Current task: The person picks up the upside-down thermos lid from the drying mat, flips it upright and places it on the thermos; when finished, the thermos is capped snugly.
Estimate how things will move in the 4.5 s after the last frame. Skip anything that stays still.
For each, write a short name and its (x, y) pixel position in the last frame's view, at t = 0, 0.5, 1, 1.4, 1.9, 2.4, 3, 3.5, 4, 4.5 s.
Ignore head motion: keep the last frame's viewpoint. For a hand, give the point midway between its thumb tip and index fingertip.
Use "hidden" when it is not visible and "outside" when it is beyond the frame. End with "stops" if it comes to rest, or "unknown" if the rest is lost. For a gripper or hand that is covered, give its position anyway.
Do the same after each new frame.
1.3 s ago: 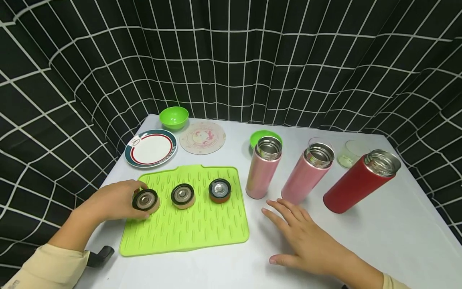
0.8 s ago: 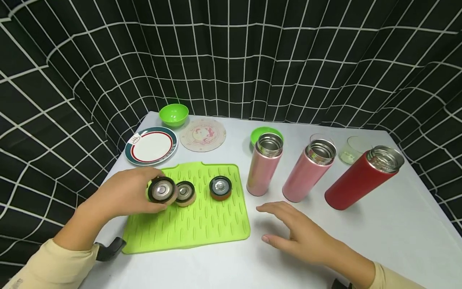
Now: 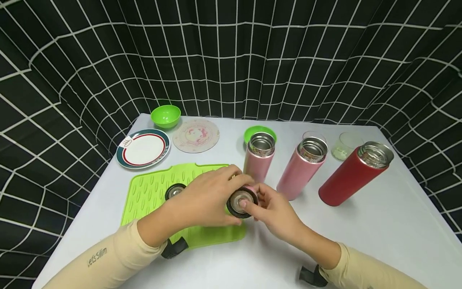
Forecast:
pink thermos lid: (243, 201) (242, 203) (256, 134) (265, 136) (264, 139) stops
left hand: (252, 206) (251, 206) (261, 137) (271, 139) stops
right hand: (247, 203) (255, 206) (262, 175) (254, 171) stops

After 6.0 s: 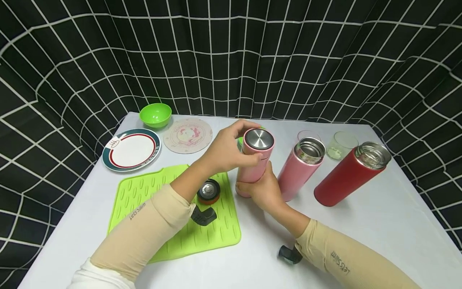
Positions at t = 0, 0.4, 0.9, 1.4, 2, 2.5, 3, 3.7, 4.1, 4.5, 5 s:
pink thermos lid: hidden hidden hidden hidden hidden (164, 195) (164, 195) (164, 195) (167, 195) (172, 194) (224, 212)
left hand: (265, 142) (264, 142) (267, 144) (268, 145) (269, 144) (269, 144) (261, 141) (180, 187) (175, 197) (182, 196) (232, 214)
right hand: (251, 173) (251, 173) (249, 175) (248, 178) (249, 177) (248, 177) (247, 180) (239, 234) (235, 241) (238, 234) (229, 217)

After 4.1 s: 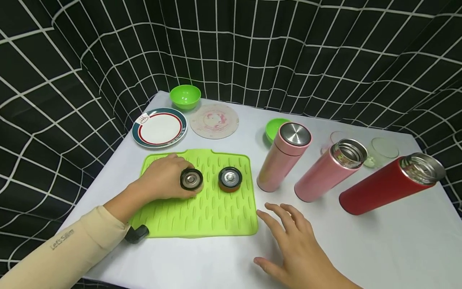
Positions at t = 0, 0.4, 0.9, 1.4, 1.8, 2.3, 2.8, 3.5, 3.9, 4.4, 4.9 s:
pink thermos lid: (191, 180) (198, 179) (254, 205) (272, 204) (277, 211) (267, 198) (263, 186) (331, 191) (330, 199) stops
pink thermos bottle: (329, 171) (329, 171) (329, 171) (329, 171) (329, 171) (329, 171) (328, 172) (297, 219) (295, 221) (296, 222) (298, 216)
left hand: (199, 183) (207, 182) (262, 208) (281, 211) (285, 218) (279, 207) (271, 192) (337, 197) (338, 202) (334, 203) (333, 202)
right hand: (260, 236) (263, 229) (258, 211) (271, 206) (288, 212) (335, 193) (315, 184) (291, 223) (290, 226) stops

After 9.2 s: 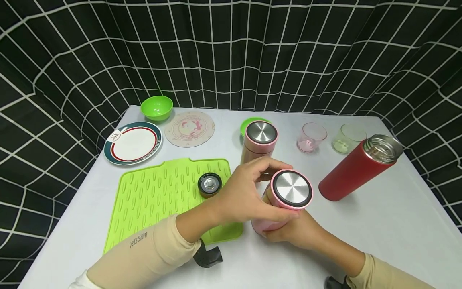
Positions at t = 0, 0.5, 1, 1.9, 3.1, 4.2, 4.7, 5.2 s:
pink thermos lid: (291, 190) (290, 190) (290, 190) (309, 187) (319, 139) stops
red thermos lid: (209, 185) (209, 185) (209, 185) (209, 185) (210, 184) (256, 224) (261, 220) (258, 215)
pink thermos bottle: (274, 217) (276, 216) (278, 213) (294, 205) (303, 163) (310, 167) stops
left hand: (296, 191) (299, 192) (300, 194) (257, 198) (216, 186) (264, 227) (270, 219) (267, 219)
right hand: (269, 224) (269, 222) (267, 224) (280, 217) (299, 180) (258, 227) (272, 221) (306, 209)

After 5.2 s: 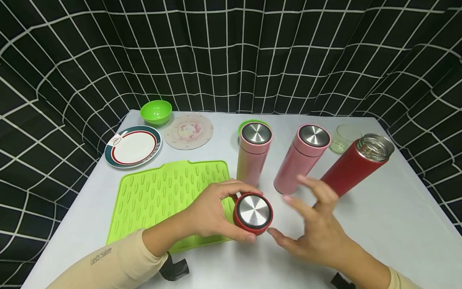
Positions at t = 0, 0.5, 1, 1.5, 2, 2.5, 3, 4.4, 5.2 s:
red thermos lid: (253, 214) (226, 190) (239, 183) (291, 196) (296, 200) (295, 202) stops
red thermos bottle: (354, 167) (352, 169) (313, 212) (277, 226) (277, 228) (276, 228) (276, 227) (277, 222) (276, 221)
left hand: (262, 217) (236, 192) (252, 186) (301, 201) (305, 205) (301, 205) stops
right hand: (298, 206) (345, 175) (299, 222) (270, 231) (270, 232) (270, 236) stops

